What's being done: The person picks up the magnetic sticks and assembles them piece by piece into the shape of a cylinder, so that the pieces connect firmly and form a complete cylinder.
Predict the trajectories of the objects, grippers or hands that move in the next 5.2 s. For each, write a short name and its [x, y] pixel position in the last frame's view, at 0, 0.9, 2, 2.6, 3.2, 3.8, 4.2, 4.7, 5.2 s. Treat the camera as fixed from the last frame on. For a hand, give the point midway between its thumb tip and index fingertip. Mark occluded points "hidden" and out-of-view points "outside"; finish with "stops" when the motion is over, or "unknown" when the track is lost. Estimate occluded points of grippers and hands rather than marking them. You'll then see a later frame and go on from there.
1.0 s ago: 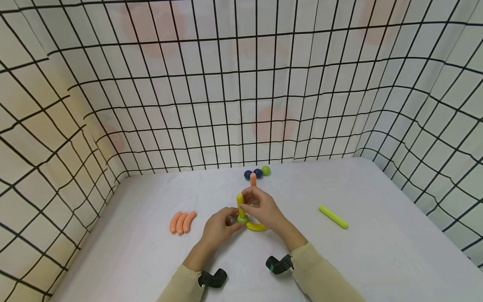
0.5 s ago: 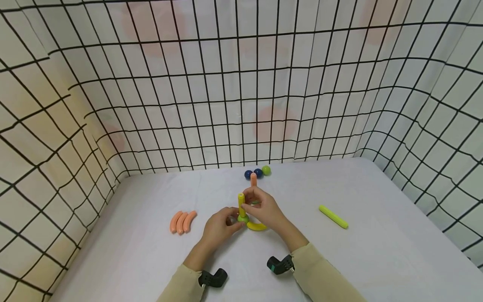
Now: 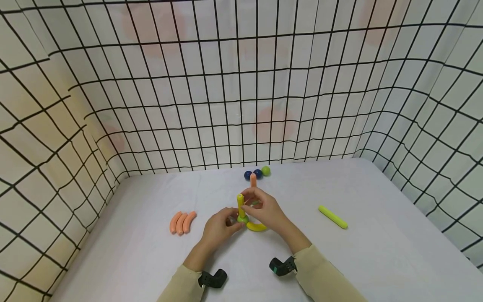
lime green straight magnetic stick: [334, 217] [334, 217] [334, 217] [334, 217] [333, 217] [333, 217] [332, 215] [327, 211] [318, 209]
right hand: [245, 200] [284, 187] [321, 191] [324, 202] [322, 208] [323, 209] [323, 206] [320, 201] [313, 197]

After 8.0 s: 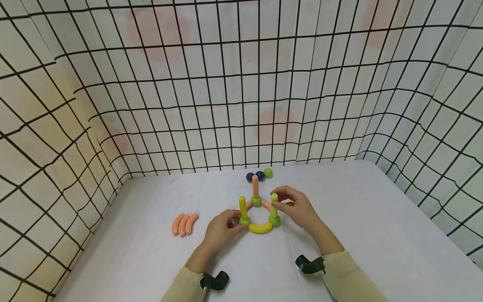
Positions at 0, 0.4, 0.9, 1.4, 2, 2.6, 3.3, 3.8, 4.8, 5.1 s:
lime green straight magnetic stick: [275, 206] [274, 206] [274, 206] [274, 206] [281, 206] [289, 208] stops
yellow straight magnetic stick: [243, 207] [243, 207] [243, 207] [243, 207] [250, 208] [257, 207] stops
magnetic ring base with green balls and pink post: [260, 216] [260, 216] [260, 216] [260, 216] [265, 216] [273, 216] stops
left hand: [248, 220] [248, 220] [248, 220] [249, 218] [248, 217] [246, 211] [251, 184] [254, 176] [256, 179] [257, 182]
right hand: [274, 198] [274, 199] [277, 211] [276, 219] [283, 219] [287, 216] stops

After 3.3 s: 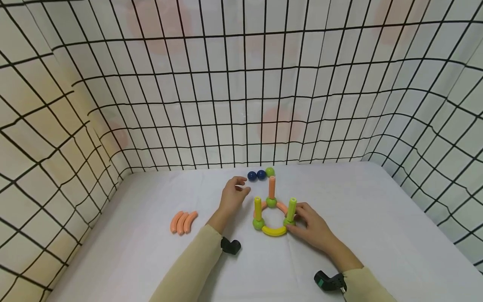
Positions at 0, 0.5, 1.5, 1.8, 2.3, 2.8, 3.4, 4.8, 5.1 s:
dark blue magnetic ball: [252, 176] [252, 176] [252, 178] [252, 183] [252, 186] [254, 182] [262, 174] [272, 173] [273, 173]
left hand: [252, 184] [256, 175] [257, 178] [258, 181] [259, 185] [259, 180] [266, 172] [275, 171] [276, 171]

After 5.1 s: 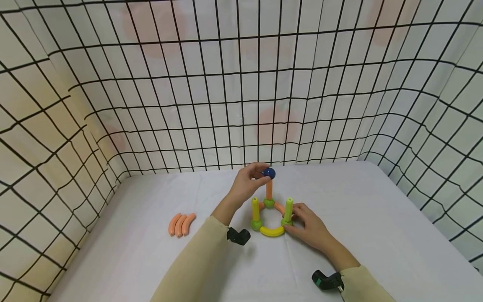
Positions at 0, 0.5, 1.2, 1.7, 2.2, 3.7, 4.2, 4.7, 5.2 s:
dark blue magnetic ball: [259, 176] [259, 176] [259, 176] [259, 176] [259, 176] [256, 184] [252, 192] [245, 194] [242, 191]
left hand: [273, 172] [272, 171] [261, 171] [259, 176] [262, 176] [264, 185] [258, 192] [250, 192] [247, 189]

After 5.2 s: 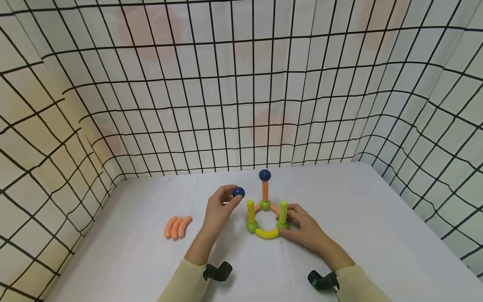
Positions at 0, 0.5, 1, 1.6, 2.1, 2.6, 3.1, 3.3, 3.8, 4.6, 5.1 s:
lime green straight magnetic stick: [283, 212] [279, 211] [272, 208] stops
yellow straight magnetic stick: [251, 211] [248, 210] [241, 209] [238, 209] [238, 209] [239, 211] stops
magnetic ring base with green balls and pink post: [266, 220] [263, 218] [256, 216] [254, 216] [254, 216] [254, 218] stops
dark blue magnetic ball: [265, 175] [262, 174] [254, 173] [250, 173] [250, 173] [248, 173] stops
left hand: [243, 190] [242, 188] [243, 191] [241, 192] [239, 192] [232, 188] [218, 186] [210, 190] [191, 201] [177, 215] [176, 220]
right hand: [280, 223] [277, 223] [270, 220] stops

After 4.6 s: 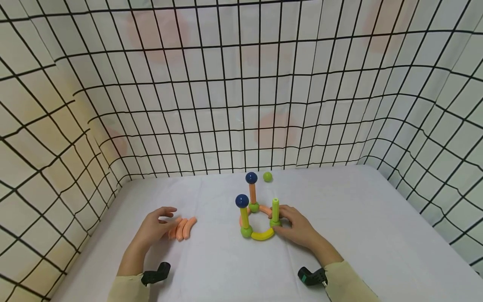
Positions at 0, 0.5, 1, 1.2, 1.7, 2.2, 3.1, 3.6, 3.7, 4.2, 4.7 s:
pink curved magnetic stick: [173, 229] [173, 227] [174, 226] [174, 227] [174, 225] [173, 213] [206, 198] [220, 192] [223, 191] [233, 187] [237, 186]
left hand: [182, 216] [181, 221] [183, 221] [183, 220] [184, 219] [184, 207] [212, 191] [227, 185] [230, 184] [239, 181] [243, 180]

